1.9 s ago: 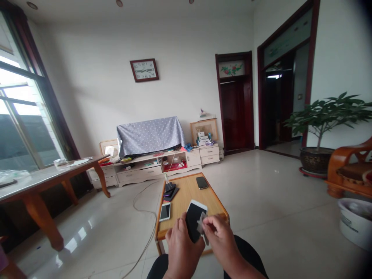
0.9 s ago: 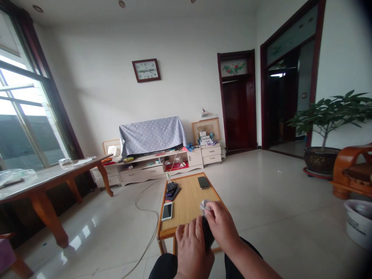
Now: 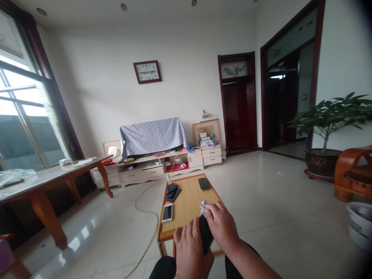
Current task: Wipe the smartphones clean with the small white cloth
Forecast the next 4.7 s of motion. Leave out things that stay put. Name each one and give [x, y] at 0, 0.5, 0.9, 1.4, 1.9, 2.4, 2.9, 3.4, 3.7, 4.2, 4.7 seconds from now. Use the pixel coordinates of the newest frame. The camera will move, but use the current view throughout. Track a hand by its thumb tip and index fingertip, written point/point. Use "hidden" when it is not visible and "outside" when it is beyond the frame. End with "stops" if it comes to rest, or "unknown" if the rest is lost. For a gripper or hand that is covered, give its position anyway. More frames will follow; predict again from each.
large white smartphone: [205, 232] [201, 226] [201, 228] [206, 229] [208, 225] [206, 227] [200, 228] [201, 229] [199, 222] [202, 224] [201, 229]
small white cloth: [205, 207] [202, 217] [204, 217] [211, 211] [220, 208] [212, 210] [211, 210] [211, 210] [210, 210] [198, 217] hidden
left hand: [204, 247]/[199, 219] [199, 238]/[194, 215] [201, 243]/[195, 218] [203, 249]/[200, 219] [210, 242]/[196, 215] [207, 238]/[199, 219] [201, 237]/[197, 220] [204, 237]/[198, 221] [201, 233]/[192, 217] [200, 235]/[194, 219] [203, 240]/[196, 222]
right hand: [208, 211]/[204, 213] [207, 220]/[205, 224] [209, 220]/[208, 224] [213, 210]/[210, 209] [221, 205]/[219, 204] [212, 220]/[208, 209] [204, 231]/[197, 215] [206, 228]/[196, 213] [208, 228]/[201, 211] [205, 233]/[196, 218] [208, 223]/[200, 208]

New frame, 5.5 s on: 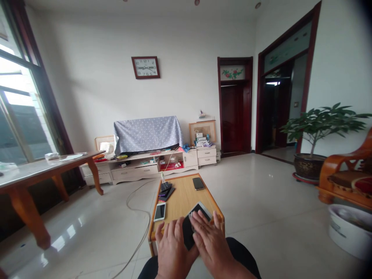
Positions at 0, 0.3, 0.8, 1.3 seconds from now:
large white smartphone: [194, 225] [193, 227] [190, 222] [190, 215]
small white cloth: hidden hidden [198, 214] [211, 211]
left hand: [191, 238]/[185, 220] [190, 238]/[187, 222] [191, 235]/[182, 218] [188, 228]/[181, 211]
right hand: [196, 236]/[190, 218] [195, 233]/[190, 215] [204, 231]/[196, 217] [210, 201]/[207, 204]

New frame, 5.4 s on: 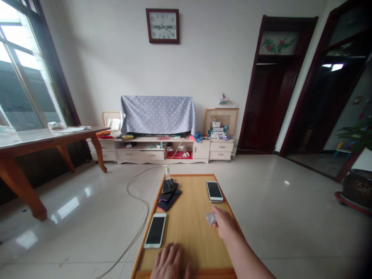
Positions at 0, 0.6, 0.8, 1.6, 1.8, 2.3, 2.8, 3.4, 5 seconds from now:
small white smartphone: [156, 230] [156, 230] [155, 233] [181, 242] [185, 249] outside outside hidden hidden
small white cloth: [211, 219] [203, 248] [202, 252] [194, 268] outside outside hidden hidden hidden
left hand: [186, 263]/[184, 249] [167, 250]/[159, 237] [162, 248]/[155, 239] [182, 252]/[174, 238] [188, 262]/[181, 248] outside unknown
right hand: [211, 205]/[212, 210] [203, 231]/[204, 234] [202, 234]/[203, 238] [188, 240]/[189, 251] [190, 255]/[194, 261] outside unknown

